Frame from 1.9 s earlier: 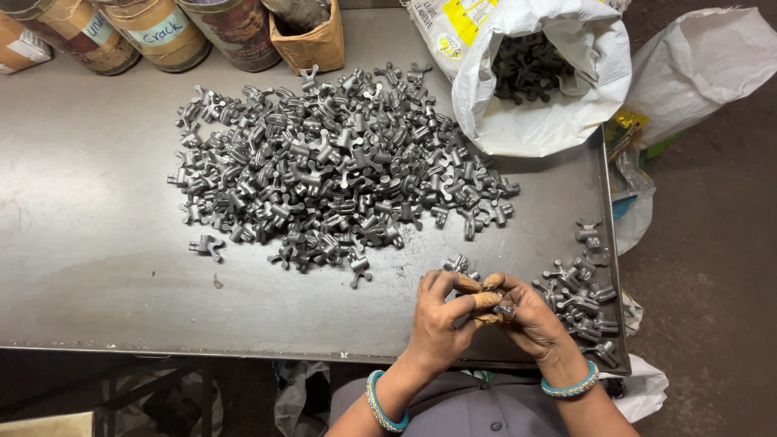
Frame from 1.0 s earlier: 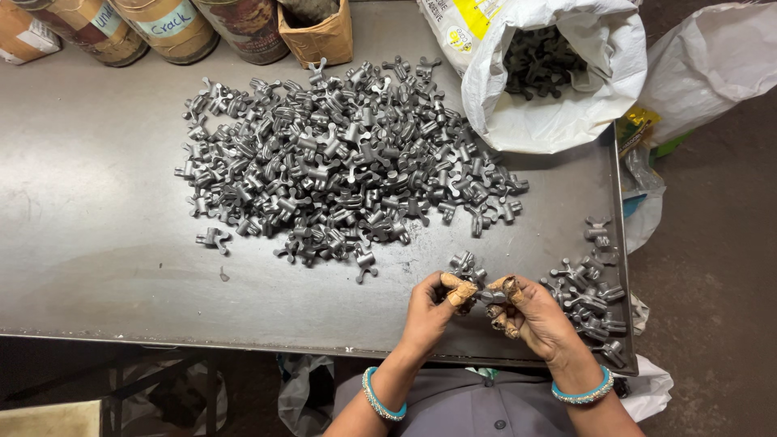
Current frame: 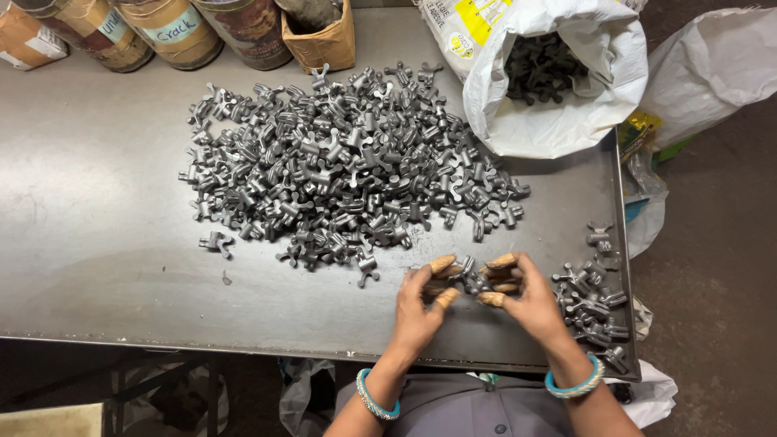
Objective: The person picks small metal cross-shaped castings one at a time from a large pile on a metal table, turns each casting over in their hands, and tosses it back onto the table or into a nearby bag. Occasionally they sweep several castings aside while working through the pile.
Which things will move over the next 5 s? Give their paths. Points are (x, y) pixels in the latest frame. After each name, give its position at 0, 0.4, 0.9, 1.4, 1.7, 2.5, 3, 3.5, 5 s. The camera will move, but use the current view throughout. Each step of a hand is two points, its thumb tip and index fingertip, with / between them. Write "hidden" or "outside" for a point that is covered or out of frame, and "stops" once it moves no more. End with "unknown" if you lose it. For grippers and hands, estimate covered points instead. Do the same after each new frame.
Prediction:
grey metal cross-shaped casting: (474, 282) (498, 309) (506, 319) (511, 314) (511, 310) (508, 301) (510, 307) (510, 305) (241, 149)
grey metal cross-shaped casting: (465, 265) (465, 265) (465, 265) (465, 265) (465, 265) (465, 265) (465, 265) (465, 265) (462, 285)
left hand: (455, 293)/(447, 260) (480, 310)/(475, 271) (475, 318)/(479, 284) (493, 324)/(499, 303) (495, 321)/(494, 299) (495, 322)/(492, 299) (492, 317)/(494, 298) (495, 315)/(500, 299) (259, 117)/(244, 110)
right hand: (487, 294)/(493, 264) (497, 309)/(493, 277) (504, 315)/(497, 284) (516, 318)/(494, 288) (515, 313)/(494, 284) (511, 309)/(492, 287) (511, 315)/(501, 288) (509, 310)/(504, 281) (472, 289)/(459, 275)

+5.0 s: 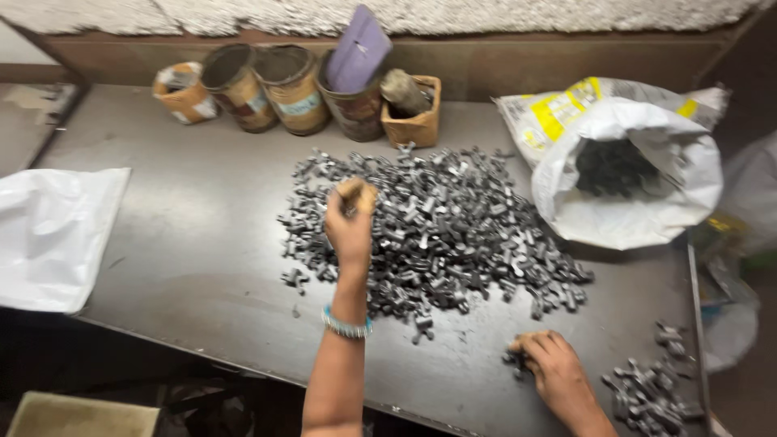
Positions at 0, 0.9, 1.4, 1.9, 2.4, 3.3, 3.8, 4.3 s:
grey metal cross-shaped casting: (517, 359) (566, 394) (552, 381) (540, 375) hidden hidden hidden hidden
left hand: (371, 184)/(359, 177) (550, 391)/(559, 370) (537, 367)/(536, 358) (514, 354)/(504, 336) (455, 314)/(462, 280) (537, 369)/(527, 330) (457, 362)/(434, 294) (472, 357)/(452, 305)
right hand: (529, 364)/(517, 347) (561, 386)/(557, 362) (571, 388)/(563, 370) (553, 374)/(553, 358) (529, 319)/(551, 302) outside outside (573, 312)/(581, 284)

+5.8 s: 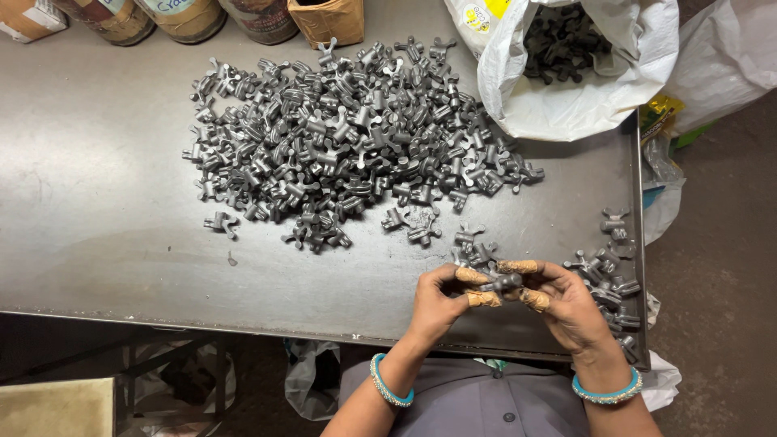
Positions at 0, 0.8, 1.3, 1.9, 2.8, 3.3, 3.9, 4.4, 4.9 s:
grey metal cross-shaped casting: (501, 283) (529, 289) (536, 293) (474, 305) outside hidden hidden hidden hidden
grey metal cross-shaped casting: (483, 256) (483, 256) (483, 256) (483, 256) (469, 271) (499, 254) (497, 274) (522, 282) (526, 282)
left hand: (481, 294)/(482, 280) (513, 300)/(519, 278) (514, 306)/(526, 288) (469, 312)/(462, 294) outside (407, 239)/(395, 216) (477, 282)/(479, 266) (500, 295)/(507, 271) (506, 294)/(504, 275)
right hand: (526, 295)/(514, 270) (523, 288)/(503, 277) (516, 292)/(497, 279) (487, 300)/(482, 291) (468, 273)/(461, 241) (507, 256)/(512, 238) (521, 278)/(512, 262) (528, 286)/(513, 258) (531, 289)/(518, 266)

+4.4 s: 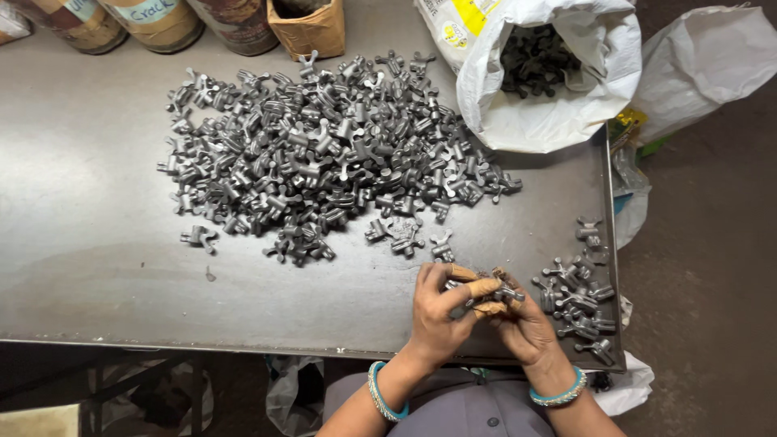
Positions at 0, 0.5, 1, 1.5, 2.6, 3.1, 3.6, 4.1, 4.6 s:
grey metal cross-shaped casting: (505, 293) (508, 293) (488, 290) hidden hidden hidden hidden hidden hidden
grey metal cross-shaped casting: hidden hidden hidden (474, 295) (489, 288) (491, 290) (498, 297) hidden hidden
grey metal cross-shaped casting: hidden hidden hidden (453, 271) (453, 271) (453, 271) (453, 271) (453, 271) (471, 287)
grey metal cross-shaped casting: (406, 243) (406, 243) (406, 243) (406, 243) (406, 243) (406, 243) (406, 243) (406, 243) (435, 261)
left hand: (484, 306)/(490, 282) (490, 304)/(488, 286) (472, 299)/(471, 288) (469, 314)/(461, 303) (455, 301)/(466, 278) (467, 304)/(464, 276) (470, 311)/(470, 286) (405, 266)/(374, 215) (435, 284)/(419, 244)
right hand: (510, 294)/(495, 267) (514, 298)/(501, 275) (507, 290)/(505, 273) (494, 299)/(491, 291) (509, 294)/(506, 272) (509, 286)/(494, 283) (507, 279)/(496, 284) (488, 258)/(493, 225) (485, 295)/(479, 280)

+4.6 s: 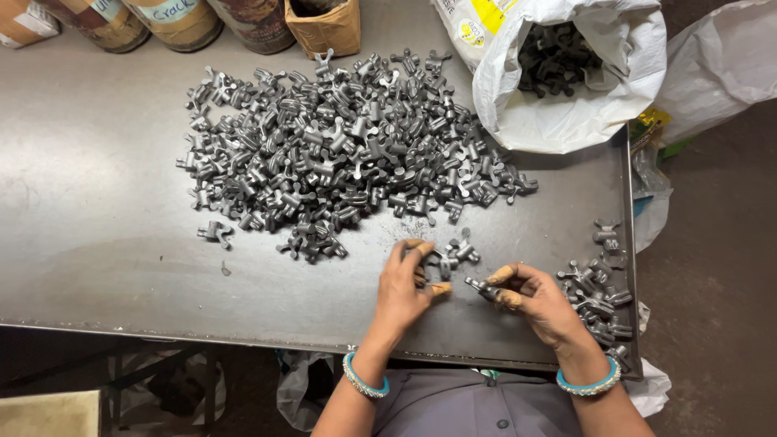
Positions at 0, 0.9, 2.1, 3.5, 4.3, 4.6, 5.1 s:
grey metal cross-shaped casting: (484, 289) (497, 304) hidden hidden hidden hidden hidden
grey metal cross-shaped casting: (465, 249) (465, 249) (511, 272) hidden hidden hidden hidden
grey metal cross-shaped casting: (447, 261) (460, 267) (460, 267) (499, 279) (522, 312) (500, 297) (484, 303)
grey metal cross-shaped casting: (391, 229) (391, 229) (441, 268) (465, 280) (476, 278) stops
left hand: (447, 285)/(432, 245) (478, 310)/(463, 301) (449, 287)/(438, 258) (454, 291)/(454, 265) (506, 314)/(509, 294) (465, 276)/(466, 260) (436, 245)/(440, 196)
right hand: (497, 297)/(492, 282) (507, 291)/(493, 293) (520, 282)/(529, 256) (504, 293)/(507, 266) (517, 311)/(508, 282) (523, 306)/(504, 283) (498, 300)/(484, 296)

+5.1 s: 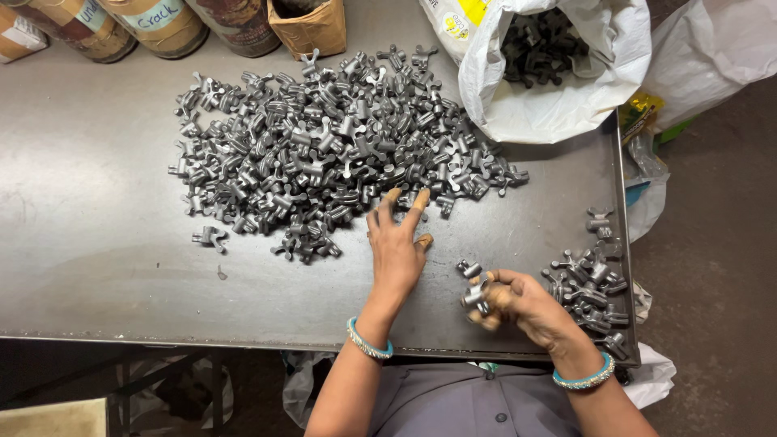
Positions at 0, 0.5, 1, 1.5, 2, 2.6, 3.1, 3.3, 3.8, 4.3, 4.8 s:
grey metal cross-shaped casting: (469, 268) (471, 270) (511, 289) (506, 290) (495, 295) (496, 294) (555, 309) (613, 296) hidden hidden hidden
grey metal cross-shaped casting: hidden hidden (432, 218) (456, 238) stops
left hand: (426, 240)/(427, 192) (428, 243)/(436, 178) (435, 259)/(427, 216) (472, 302)/(468, 261) (477, 302)/(475, 283) (479, 301)/(479, 287) (520, 339)/(510, 312) (521, 338)/(517, 321) (513, 334)/(513, 316) (520, 334)/(525, 319) (512, 338)/(519, 321)
right hand: (489, 292)/(475, 289) (465, 280)/(473, 246) (530, 286)/(529, 272) (526, 294)/(523, 278) (517, 300)/(524, 275) (511, 303)/(516, 277) (571, 315)/(579, 303) (628, 298)/(643, 286) (601, 283)/(638, 272) (760, 350)/outside outside

